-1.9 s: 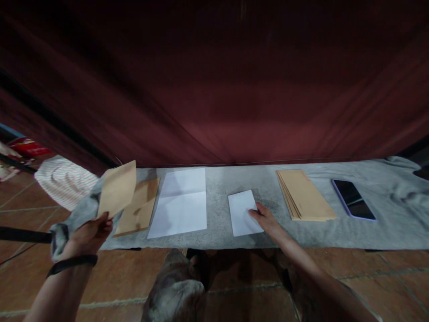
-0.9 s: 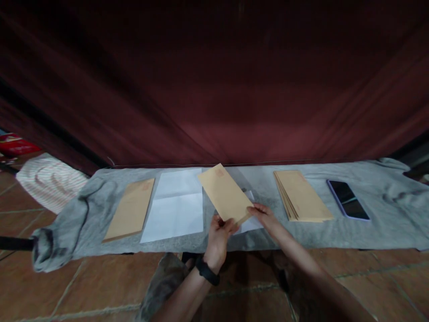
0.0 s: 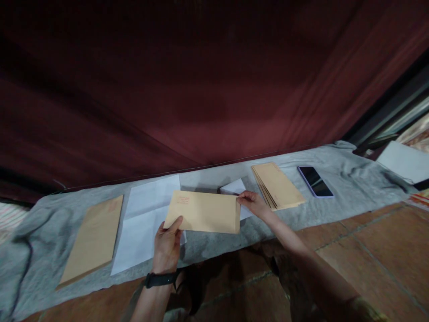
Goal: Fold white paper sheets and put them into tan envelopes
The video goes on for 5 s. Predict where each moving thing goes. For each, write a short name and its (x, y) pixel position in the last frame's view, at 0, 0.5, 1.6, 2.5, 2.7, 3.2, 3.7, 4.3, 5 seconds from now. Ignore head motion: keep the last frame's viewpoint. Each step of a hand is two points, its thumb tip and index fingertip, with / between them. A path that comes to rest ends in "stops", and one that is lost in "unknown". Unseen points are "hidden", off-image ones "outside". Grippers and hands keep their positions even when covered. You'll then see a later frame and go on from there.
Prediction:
tan envelope: (203, 212) (208, 215) (208, 215) (195, 216) (195, 216) (199, 216) (202, 216) (208, 217) (208, 216)
folded white paper: (238, 196) (238, 196) (250, 184) (224, 212) (225, 213) (226, 212) (232, 206) (246, 190) (248, 188)
left hand: (184, 218)/(177, 216) (207, 227)/(197, 201) (226, 217)/(220, 195) (211, 208)/(210, 201) (214, 206)/(212, 195) (232, 216)/(220, 200) (222, 212)/(210, 194) (220, 234)/(219, 200) (220, 235)/(220, 199)
right hand: (238, 199)/(238, 203) (239, 200)/(236, 203) (259, 185)/(257, 172) (235, 205)/(229, 198) (235, 207)/(229, 197) (235, 206)/(228, 198) (242, 196)/(236, 192) (258, 184)/(255, 179) (238, 207)/(237, 209)

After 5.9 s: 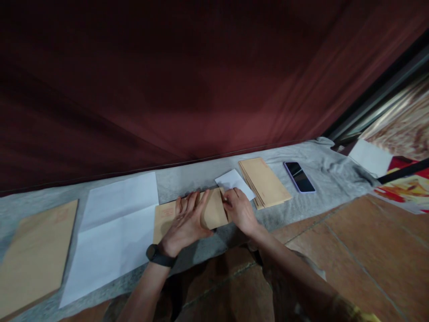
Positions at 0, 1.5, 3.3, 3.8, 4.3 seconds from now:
tan envelope: (192, 215) (193, 218) (200, 227) (200, 227) (198, 220)
left hand: (210, 230)/(207, 192) (212, 233)/(212, 197) (200, 241)/(214, 208) (205, 247)/(214, 207) (205, 235)/(210, 199)
right hand: (227, 204)/(223, 199) (215, 211)/(212, 209) unknown

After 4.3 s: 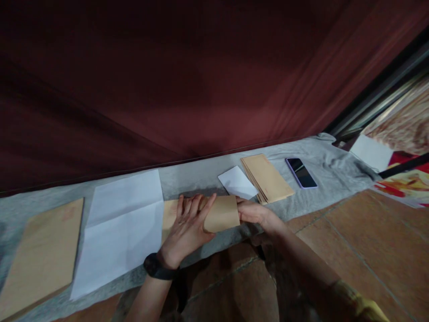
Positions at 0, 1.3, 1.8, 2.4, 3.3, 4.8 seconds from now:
tan envelope: (202, 216) (189, 215) (185, 216) (180, 217) stops
folded white paper: (238, 183) (233, 187) (230, 188) (234, 185) (234, 196) (234, 198)
left hand: (210, 230)/(214, 196) (198, 228)/(198, 195) (194, 226)/(194, 194) (190, 227)/(188, 196) (187, 232)/(186, 198) (188, 232)/(187, 198)

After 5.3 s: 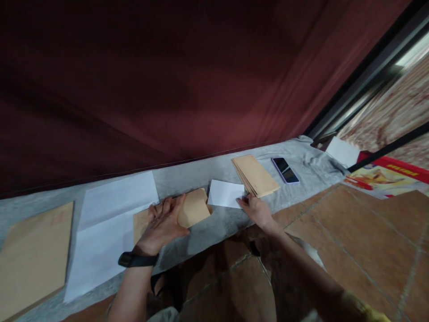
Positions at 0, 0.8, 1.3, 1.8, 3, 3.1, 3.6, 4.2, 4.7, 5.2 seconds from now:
folded white paper: (226, 194) (225, 192) (225, 192) (223, 195) (223, 195) (223, 195) (223, 196) (223, 194) (221, 197) (219, 200)
right hand: (239, 201)/(247, 203) (234, 197)/(234, 194) (236, 195)/(237, 196) (236, 197)/(234, 197) (232, 191)/(231, 193) (232, 192)/(230, 192) (232, 192)/(230, 193) (232, 191)/(229, 193) (230, 195)/(228, 197) (228, 199)/(230, 203)

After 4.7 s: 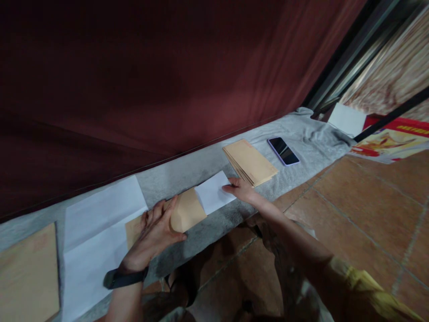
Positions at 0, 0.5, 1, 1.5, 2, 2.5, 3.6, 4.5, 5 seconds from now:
tan envelope: (168, 220) (171, 219) (172, 218) (174, 217) (178, 216) (179, 216) stops
left hand: (181, 231)/(175, 197) (185, 231)/(178, 197) (187, 231)/(180, 197) (188, 231)/(182, 196) (191, 232)/(186, 196) stops
right hand: (223, 189)/(221, 191) (222, 194)/(224, 197) (226, 192)/(225, 192) (224, 194)/(223, 194) (221, 197)/(220, 197) (218, 200)/(217, 200) (218, 206)/(216, 208) (220, 208)/(215, 213) (219, 206)/(216, 212)

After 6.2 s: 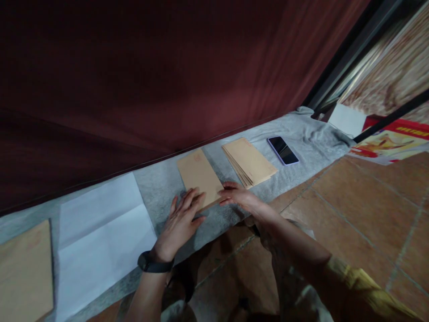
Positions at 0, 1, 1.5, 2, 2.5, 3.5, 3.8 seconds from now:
left hand: (201, 216)/(206, 195) (205, 216)/(208, 210) (201, 212)/(205, 211) (199, 210)/(200, 210) (197, 210)/(198, 204) (217, 226)/(214, 204) (220, 227)/(208, 206)
right hand: (218, 193)/(220, 190) (222, 209)/(215, 201) (221, 202)/(218, 202) (221, 198)/(221, 199) (221, 198)/(222, 199) (209, 225)/(203, 204) (213, 225)/(209, 202)

